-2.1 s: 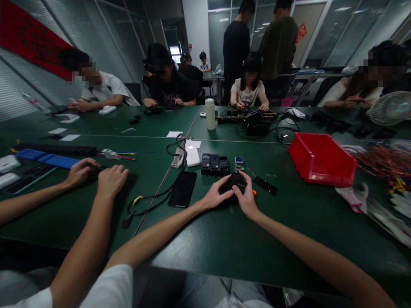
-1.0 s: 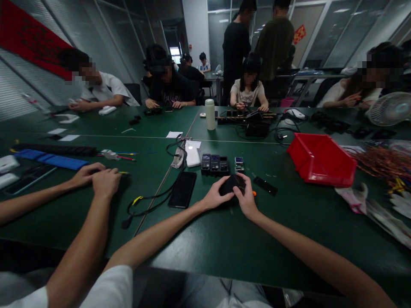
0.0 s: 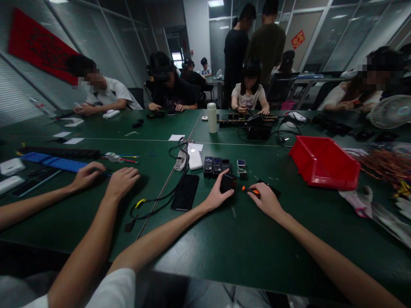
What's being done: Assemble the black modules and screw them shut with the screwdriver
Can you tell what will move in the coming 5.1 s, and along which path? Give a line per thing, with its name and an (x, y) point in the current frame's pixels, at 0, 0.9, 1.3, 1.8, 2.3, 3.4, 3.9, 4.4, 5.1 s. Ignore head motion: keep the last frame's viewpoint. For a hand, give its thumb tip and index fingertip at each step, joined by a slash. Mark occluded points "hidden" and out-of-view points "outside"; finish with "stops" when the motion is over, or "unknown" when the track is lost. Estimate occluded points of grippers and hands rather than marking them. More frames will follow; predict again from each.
left hand: (234, 191)/(228, 171) (227, 186)/(221, 171) stops
right hand: (250, 194)/(249, 189) (254, 192)/(253, 190) (253, 194)/(252, 191) (253, 193)/(252, 191) (253, 192)/(254, 189) (256, 186)/(256, 189) (255, 190)/(256, 187) stops

